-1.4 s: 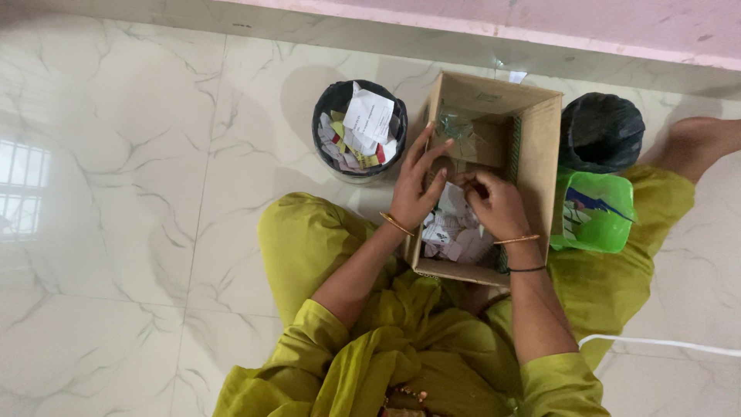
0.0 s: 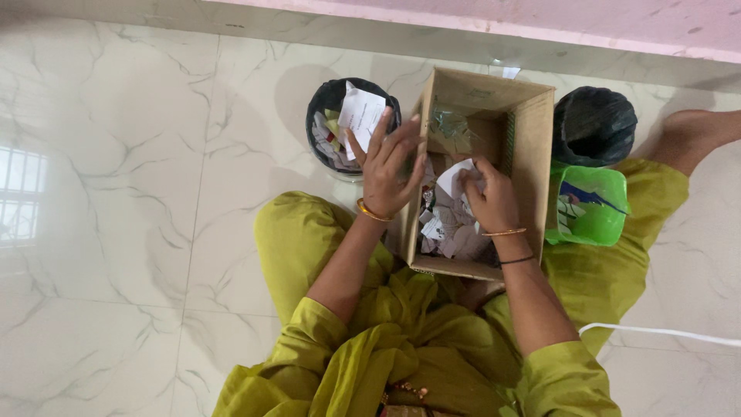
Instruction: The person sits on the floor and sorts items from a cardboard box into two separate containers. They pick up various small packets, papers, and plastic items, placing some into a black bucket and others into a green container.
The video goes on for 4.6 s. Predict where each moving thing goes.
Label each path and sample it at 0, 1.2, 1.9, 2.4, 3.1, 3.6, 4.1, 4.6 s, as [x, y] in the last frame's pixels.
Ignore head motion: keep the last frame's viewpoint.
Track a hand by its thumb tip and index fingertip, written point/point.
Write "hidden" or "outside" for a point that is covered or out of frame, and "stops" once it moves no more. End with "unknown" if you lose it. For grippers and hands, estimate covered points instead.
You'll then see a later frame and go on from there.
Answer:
white paper scrap: [456, 177] [380, 121] [380, 121] [380, 121] [380, 121] [380, 121] [380, 121] hidden
large lined white paper pieces: hidden [452, 208] [458, 191] [445, 153] [352, 109] [341, 103] stops
crumpled white printed paper: hidden hidden hidden [441, 233] [433, 231] [444, 190] [447, 185] [373, 112]
left hand: [420, 152]/[420, 142] [366, 128]/[337, 100] [455, 198]/[441, 188] [420, 155]/[426, 152] [361, 133]/[339, 114] [450, 187]/[449, 162] [446, 186]/[434, 177] [368, 124]/[358, 110]
right hand: [465, 174]/[465, 161] [467, 208]/[462, 190] [471, 178]/[462, 159] [467, 181]/[470, 162] [430, 230]/[425, 210] [457, 175]/[457, 169] [464, 170]/[457, 160] [423, 188]/[423, 156]

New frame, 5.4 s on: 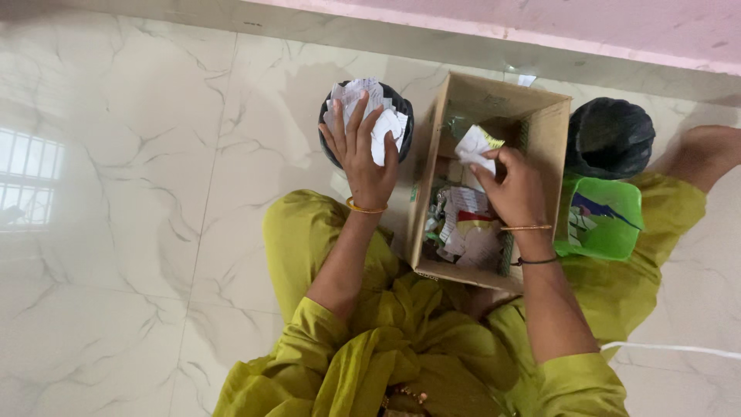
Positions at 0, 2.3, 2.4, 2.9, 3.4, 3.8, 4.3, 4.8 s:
white paper scrap with yellow label: [477, 147] [391, 133] stops
folded white paper piece: hidden hidden hidden [473, 207] [460, 207] [478, 196] [481, 182] [395, 120]
right hand: [473, 167]/[485, 157] [472, 215]/[469, 203] [476, 212]/[472, 198] [487, 200]/[484, 177] [463, 215]/[463, 179] [482, 184]/[480, 180] [481, 176]/[476, 167] [470, 207]/[468, 180]

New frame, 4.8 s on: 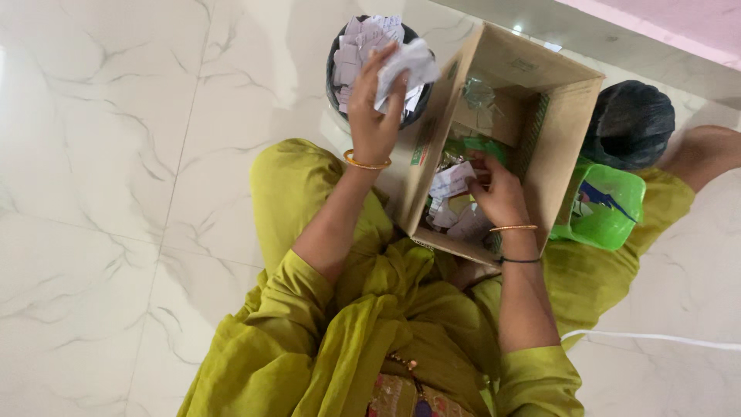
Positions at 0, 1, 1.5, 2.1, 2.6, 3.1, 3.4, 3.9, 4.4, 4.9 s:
folded white paper piece: [405, 70] [333, 57] [333, 57] [333, 57] [333, 57] [333, 57] hidden hidden hidden hidden
red and yellow card with white note: [454, 182] [485, 166] [505, 148] [480, 119] [380, 51] [395, 59] [415, 66] [406, 86] [386, 87] [386, 87]
green plastic wrapper: [480, 148] [480, 148] [480, 148] [480, 148] [480, 148] [480, 148] [480, 148] [480, 148] [508, 160] [596, 238]
left hand: [406, 79]/[402, 58] [476, 179]/[475, 164] [477, 143]/[481, 124] [459, 122]/[456, 106] [384, 74]/[353, 29] [405, 85]/[371, 51] [422, 92]/[405, 66] [423, 97]/[404, 68] [471, 150]/[485, 128] [465, 147]/[483, 122]
right hand: [468, 182]/[471, 153] [504, 165]/[504, 144] [515, 169]/[541, 133] [476, 171]/[477, 157] [458, 184]/[457, 164] [509, 157]/[514, 137] [497, 174]/[504, 147] [463, 179]/[470, 157] [477, 178]/[473, 157] [578, 234]/[593, 208]

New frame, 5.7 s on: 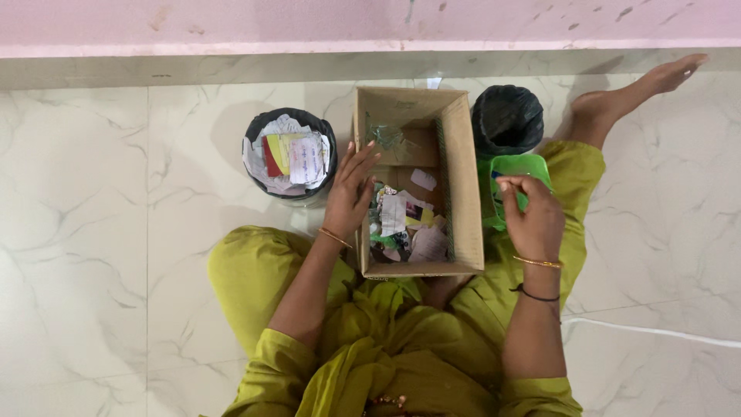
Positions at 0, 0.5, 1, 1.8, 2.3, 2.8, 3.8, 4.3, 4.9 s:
bunch of white paper slips: [394, 213] [394, 213] [394, 213] [394, 213] [391, 223] [391, 192] [382, 160] [372, 165] [340, 149]
black patterned wrapper: hidden hidden hidden hidden hidden hidden [419, 169] [397, 179] [483, 168]
left hand: [371, 180]/[377, 155] [371, 181]/[375, 156] [368, 180]/[372, 156] [371, 182]/[376, 161] [368, 180]/[375, 162] [386, 191]/[380, 181] [354, 166]/[356, 159] [365, 175]/[365, 181] [337, 160]/[328, 149]
right hand: [498, 184]/[499, 183] [405, 204]/[409, 187] [404, 196]/[405, 175] [386, 175]/[379, 162] [388, 215]/[385, 190] [403, 172]/[396, 173] [418, 178]/[420, 175] [410, 188]/[396, 180] [480, 174]/[486, 170]

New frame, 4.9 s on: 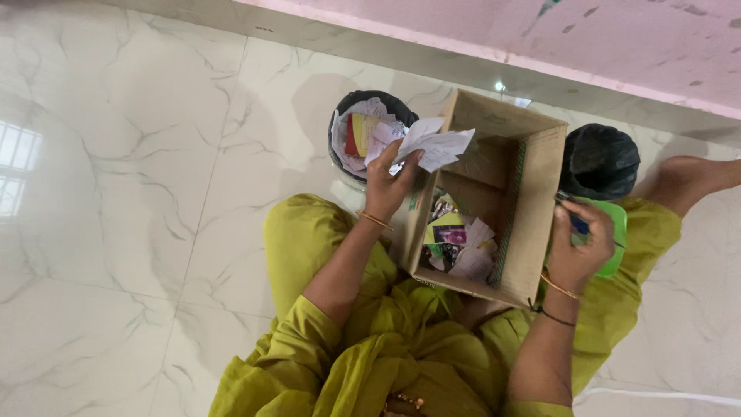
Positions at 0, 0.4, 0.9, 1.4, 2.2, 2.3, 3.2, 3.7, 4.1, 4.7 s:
bunch of white paper slips: [432, 144] [392, 133] [371, 135] stops
black patterned wrapper: [565, 204] [570, 225] hidden hidden hidden hidden hidden hidden hidden hidden
silver and yellow foil wrapper: hidden hidden hidden hidden [462, 188] [463, 187] [464, 173] [461, 181] [466, 185] [462, 195]
left hand: [417, 153]/[412, 140] [373, 155]/[391, 136] [356, 150]/[369, 113] [443, 186]/[456, 170] [450, 193]/[454, 180] [449, 192]/[455, 178] [440, 171]/[437, 163] [449, 183]/[447, 174] [454, 190]/[449, 177] [455, 199]/[455, 188]
right hand: [559, 209]/[567, 207] [569, 247]/[581, 227] [470, 205]/[472, 183] [447, 222]/[445, 199] [482, 184]/[477, 179] [483, 185]/[479, 179] [488, 182]/[502, 158] [487, 191]/[489, 189] [492, 182]/[495, 181] [471, 192]/[473, 187]

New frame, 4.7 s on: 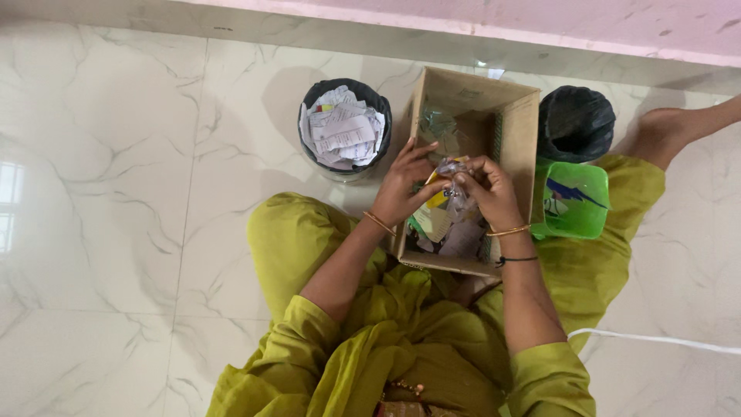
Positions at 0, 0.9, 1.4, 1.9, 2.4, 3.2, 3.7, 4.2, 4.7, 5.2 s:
silver and yellow foil wrapper: [452, 181] [555, 200] [562, 192] stops
yellow and purple card piece: [432, 222] [432, 222] [432, 222] hidden hidden [464, 177] [455, 175] [448, 167] [354, 114] [337, 122]
small white paper slip: hidden hidden hidden hidden hidden [479, 219] [468, 206] [461, 197] [439, 200] [446, 178]
left hand: [445, 186]/[443, 174] [445, 187]/[447, 183] [443, 189]/[446, 181] [441, 190]/[447, 182] [443, 189]/[448, 183] [453, 212]/[459, 171] [441, 226]/[471, 181] [428, 178]/[443, 162] [354, 126]/[335, 103] [443, 179]/[439, 154]
right hand: [461, 176]/[463, 171] [548, 198]/[556, 192] [452, 201]/[457, 176] [451, 193]/[455, 184] [454, 217]/[461, 199] [467, 177]/[460, 172] [470, 177]/[461, 169] [470, 171]/[444, 183] [444, 193]/[444, 179] [455, 175]/[456, 156]

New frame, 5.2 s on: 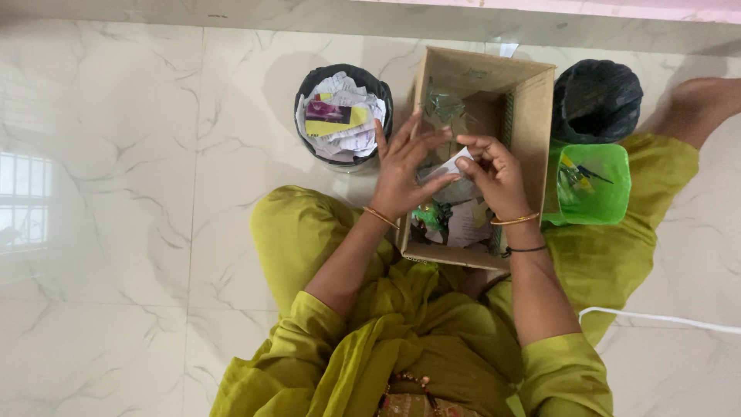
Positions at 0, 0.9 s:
small white paper slip: [450, 167] [378, 121]
left hand: [448, 168]/[443, 141] [395, 125]/[373, 94]
right hand: [461, 163]/[462, 141] [424, 219]/[419, 174]

